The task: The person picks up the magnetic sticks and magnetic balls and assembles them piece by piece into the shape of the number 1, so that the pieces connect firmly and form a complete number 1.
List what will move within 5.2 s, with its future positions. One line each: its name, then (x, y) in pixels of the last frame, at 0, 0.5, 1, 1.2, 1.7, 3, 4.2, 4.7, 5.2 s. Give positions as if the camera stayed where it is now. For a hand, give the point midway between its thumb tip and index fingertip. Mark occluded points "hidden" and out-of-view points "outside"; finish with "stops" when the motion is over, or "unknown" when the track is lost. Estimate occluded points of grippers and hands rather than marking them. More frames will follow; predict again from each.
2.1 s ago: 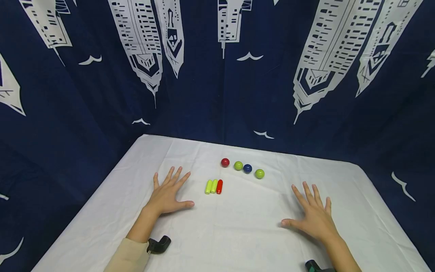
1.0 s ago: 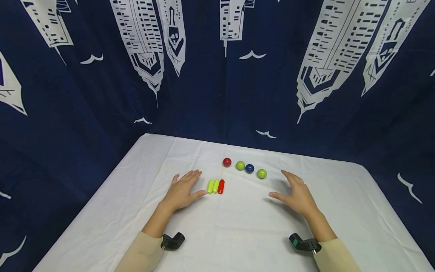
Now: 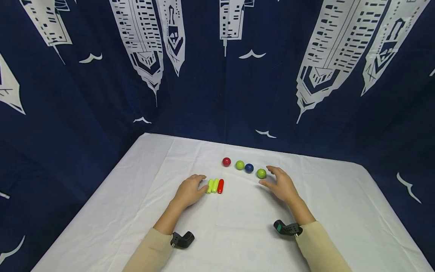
yellow-green magnetic stick: (210, 187) (210, 187) (211, 184) (211, 184) (208, 183) (214, 176) (240, 185) (246, 187) (251, 190)
left hand: (211, 182) (212, 180) (216, 181) (216, 181) (214, 183) (220, 176) (246, 184) (253, 185) (257, 187)

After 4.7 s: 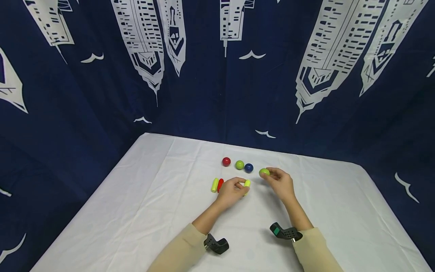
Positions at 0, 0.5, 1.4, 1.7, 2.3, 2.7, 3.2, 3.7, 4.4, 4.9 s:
green magnetic ball: (264, 173) (263, 173) (258, 178) stops
yellow-green magnetic stick: (246, 187) (250, 189) (254, 191) (255, 191) stops
left hand: (252, 185) (256, 187) (260, 188) stops
right hand: (269, 171) (268, 171) (265, 176) (263, 178) (263, 179) (264, 179) (264, 185) (261, 189) stops

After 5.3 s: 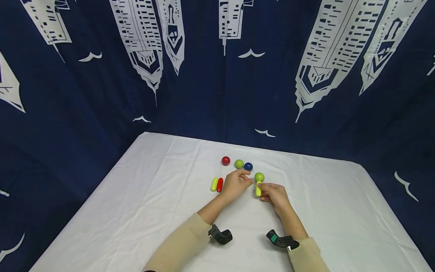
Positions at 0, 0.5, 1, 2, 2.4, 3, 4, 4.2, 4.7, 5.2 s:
blue magnetic ball: (248, 166) (248, 166) (248, 166) (248, 166) (249, 165) (250, 165) (254, 175) (255, 178) (252, 184) (252, 196)
left hand: (256, 177) (257, 166) (258, 150) (257, 165) (256, 168) (258, 167) (261, 175) (262, 178) (260, 186) (259, 197)

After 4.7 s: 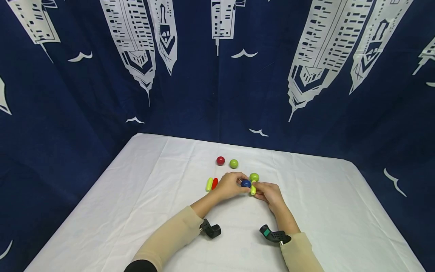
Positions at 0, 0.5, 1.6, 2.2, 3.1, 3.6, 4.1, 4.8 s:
blue magnetic ball: (246, 184) (247, 195) (252, 197) stops
left hand: (254, 186) (254, 196) (260, 198) stops

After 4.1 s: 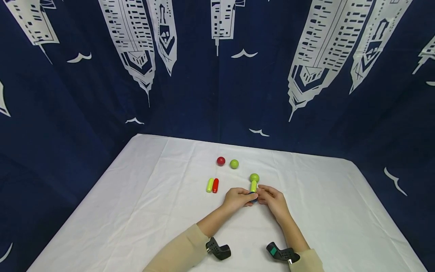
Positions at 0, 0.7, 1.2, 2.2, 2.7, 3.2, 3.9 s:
left hand: (259, 196) (259, 196) (259, 195) (245, 193) (217, 185) (209, 180) (213, 181)

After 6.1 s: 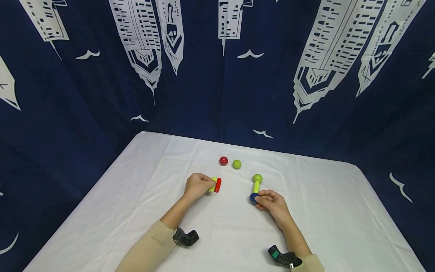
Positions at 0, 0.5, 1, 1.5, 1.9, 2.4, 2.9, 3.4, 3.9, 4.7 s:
yellow-green magnetic stick: (256, 187) (256, 188) (256, 187) (256, 187) (256, 187) (250, 179) stops
blue magnetic ball: (254, 198) (254, 198) (254, 199) (254, 198) (254, 198) (240, 173) stops
yellow-green magnetic stick: (213, 184) (226, 196) (237, 206) (244, 210) (248, 212) (249, 212) (248, 211) (247, 212) (242, 213) (241, 213)
left hand: (217, 183) (231, 194) (242, 206) (249, 210) (253, 212) (253, 211) (253, 211) (252, 211) (247, 212) (247, 212)
right hand: (261, 197) (261, 197) (261, 196) (261, 196) (262, 196) (263, 195) (264, 195) (260, 189) (253, 176) (253, 178)

